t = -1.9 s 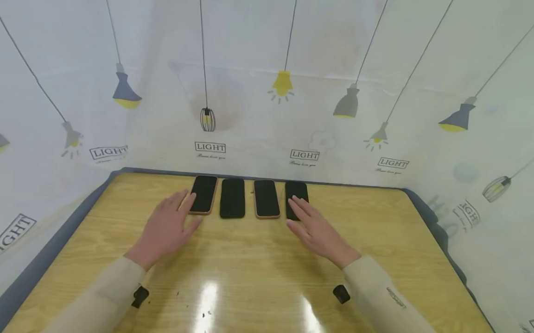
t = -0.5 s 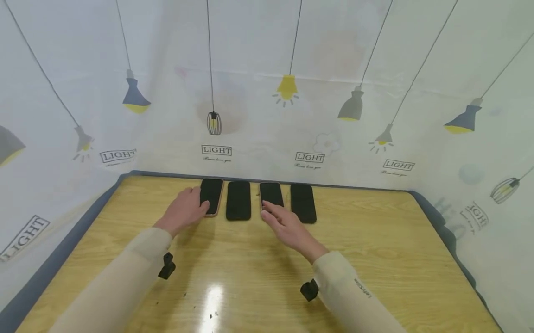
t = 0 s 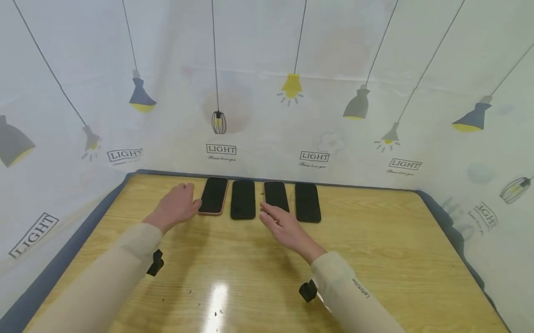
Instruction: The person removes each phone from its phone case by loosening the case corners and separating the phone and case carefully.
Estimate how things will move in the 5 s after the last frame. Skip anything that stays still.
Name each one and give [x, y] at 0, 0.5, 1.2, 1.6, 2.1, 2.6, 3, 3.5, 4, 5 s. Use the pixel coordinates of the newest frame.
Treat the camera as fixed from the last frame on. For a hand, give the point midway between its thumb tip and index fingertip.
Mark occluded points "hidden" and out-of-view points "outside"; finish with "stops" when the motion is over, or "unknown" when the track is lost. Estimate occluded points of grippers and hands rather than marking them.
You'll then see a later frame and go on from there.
smartphone with light blue edges: [214, 195] [214, 195] [214, 195] [215, 191] [215, 196] [222, 206] [236, 217] [249, 231] stops
pink phone case: [214, 197] [214, 197] [214, 197] [215, 192] [215, 198] [222, 207] [236, 218] [249, 232] stops
left hand: [199, 193] [202, 178] [216, 202] [217, 206] [216, 206] [219, 214] [232, 227] [246, 241] stops

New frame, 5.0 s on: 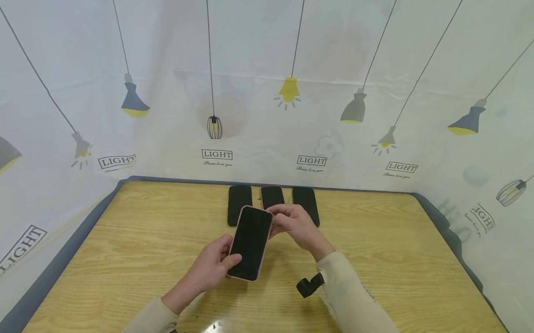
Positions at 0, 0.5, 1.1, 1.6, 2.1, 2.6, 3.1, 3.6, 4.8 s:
smartphone with light blue edges: [250, 243] [247, 234] [241, 218] [245, 219] [244, 218] [242, 221] [238, 220] [239, 220] [244, 221]
pink phone case: [250, 244] [247, 235] [241, 219] [245, 220] [244, 219] [242, 222] stops
left hand: [243, 247] [240, 241] [238, 227] stops
right hand: [268, 214] [265, 209] [254, 238] [260, 241] [258, 242] [258, 242] [259, 237] [258, 240] [256, 242]

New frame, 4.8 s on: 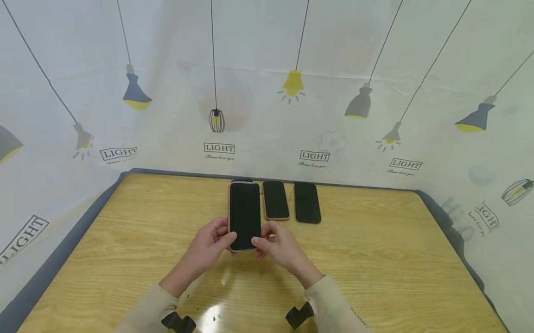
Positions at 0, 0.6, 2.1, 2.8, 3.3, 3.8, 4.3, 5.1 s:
smartphone with light blue edges: [245, 216] [244, 217] [242, 224] [234, 237] [230, 245] [226, 256] [224, 262] [225, 265]
pink phone case: [242, 216] [227, 214] [205, 189] [202, 183] [202, 185] [201, 189] [201, 192] [202, 196]
left hand: [240, 225] [238, 227] [201, 199] [199, 191] [198, 194] [198, 197] [198, 200] [198, 203]
right hand: [257, 236] [257, 238] [254, 244] [247, 255] [243, 262] [239, 271] [239, 277] [238, 280]

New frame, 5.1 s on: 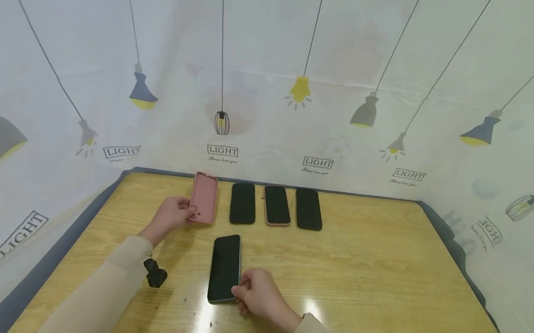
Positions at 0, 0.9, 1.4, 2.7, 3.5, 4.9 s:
left hand: [199, 205] [199, 206] [200, 204] [198, 208] [200, 208] [248, 218]
right hand: [237, 285] [238, 288] [245, 281] [270, 260] [275, 257] [285, 248]

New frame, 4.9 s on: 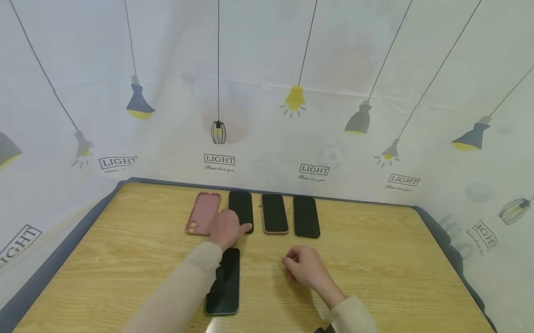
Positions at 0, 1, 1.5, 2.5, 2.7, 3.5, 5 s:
smartphone in black case: [241, 208] [242, 211] [255, 223] [261, 230] [261, 230] [261, 228] [253, 207]
left hand: [245, 226] [233, 219] [241, 231] [252, 242] [253, 242] [254, 240] [248, 222]
right hand: [283, 257] [284, 235] [280, 202] [281, 202] [281, 203] [279, 200] [268, 213]

